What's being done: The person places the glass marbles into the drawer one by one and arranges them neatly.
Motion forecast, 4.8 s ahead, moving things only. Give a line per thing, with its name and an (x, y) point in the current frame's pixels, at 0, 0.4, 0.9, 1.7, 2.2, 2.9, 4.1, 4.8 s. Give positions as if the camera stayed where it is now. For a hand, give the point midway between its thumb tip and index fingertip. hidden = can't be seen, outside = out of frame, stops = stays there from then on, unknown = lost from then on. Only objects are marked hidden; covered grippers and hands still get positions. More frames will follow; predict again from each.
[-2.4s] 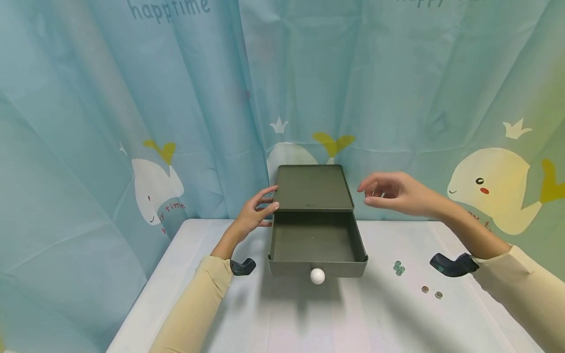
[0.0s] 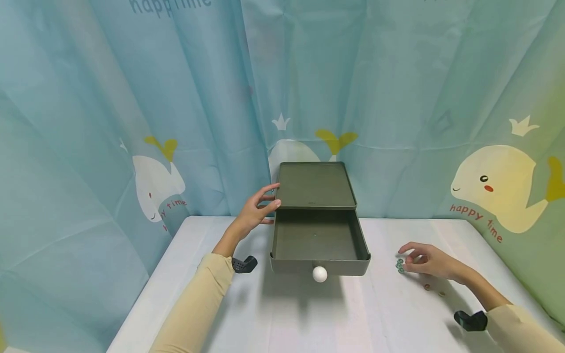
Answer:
green glass marble: (404, 266) (404, 266) (404, 265) (404, 264) (404, 264) (407, 255) (412, 223) (413, 194)
right hand: (402, 262) (403, 266) (405, 268) (405, 269) (406, 268) (409, 259) (414, 229) (415, 200)

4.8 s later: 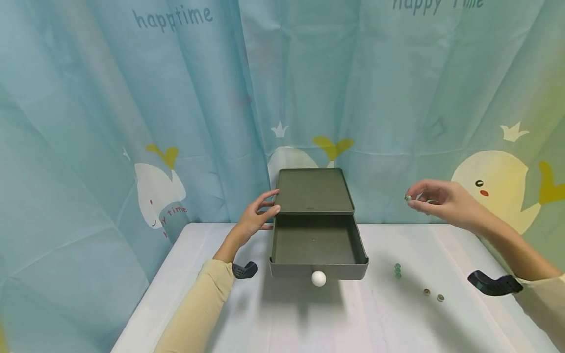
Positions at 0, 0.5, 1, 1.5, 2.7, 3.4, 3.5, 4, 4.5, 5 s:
green glass marble: (408, 197) (404, 188) (383, 184) (351, 189) (295, 211) (287, 215) (287, 215) hidden hidden hidden
right hand: (411, 204) (406, 193) (386, 190) (353, 193) (296, 214) (289, 219) (289, 220) (287, 216) (289, 212) (300, 209)

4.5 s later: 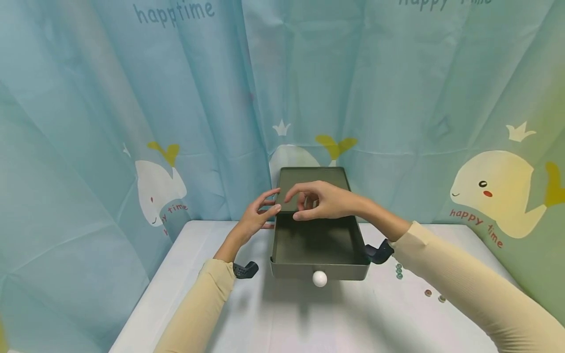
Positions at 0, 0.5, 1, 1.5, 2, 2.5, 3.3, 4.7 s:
right hand: (290, 212) (302, 209) (327, 211) (360, 210) (383, 220) (395, 228) (395, 247) (398, 268)

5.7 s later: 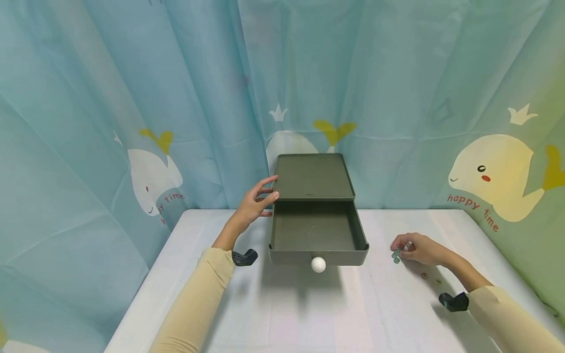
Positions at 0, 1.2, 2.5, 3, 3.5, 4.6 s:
green glass marble: (397, 251) (393, 239) (394, 198) (395, 196) (376, 190) (309, 201)
right hand: (397, 256) (393, 241) (395, 205) (396, 201) (377, 196) (310, 205)

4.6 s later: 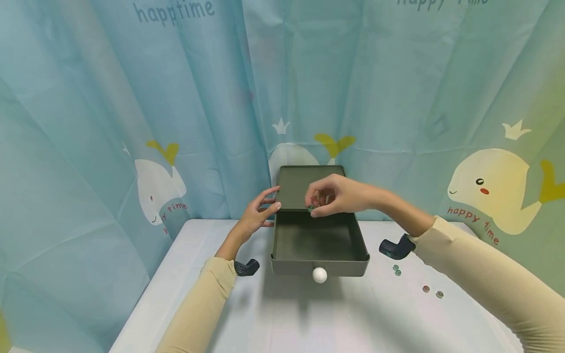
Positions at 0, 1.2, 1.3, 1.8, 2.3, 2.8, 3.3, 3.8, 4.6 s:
green glass marble: (311, 209) (290, 216) (290, 216) (288, 229) (288, 229) hidden hidden hidden hidden
right hand: (311, 214) (290, 221) (290, 222) (287, 221) (292, 219) (304, 217) (329, 217) (361, 220) (397, 236)

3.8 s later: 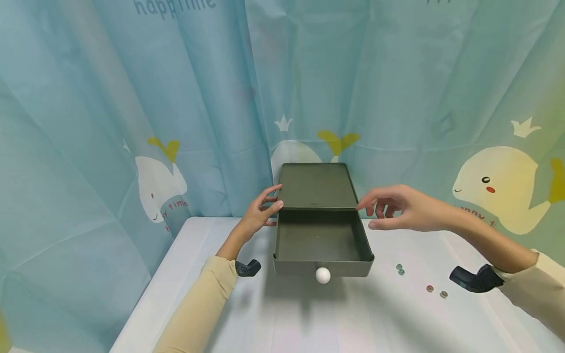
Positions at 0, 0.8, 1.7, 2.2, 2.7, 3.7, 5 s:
right hand: (366, 220) (402, 236) (401, 258) (400, 266) (402, 273) (405, 278) (407, 269)

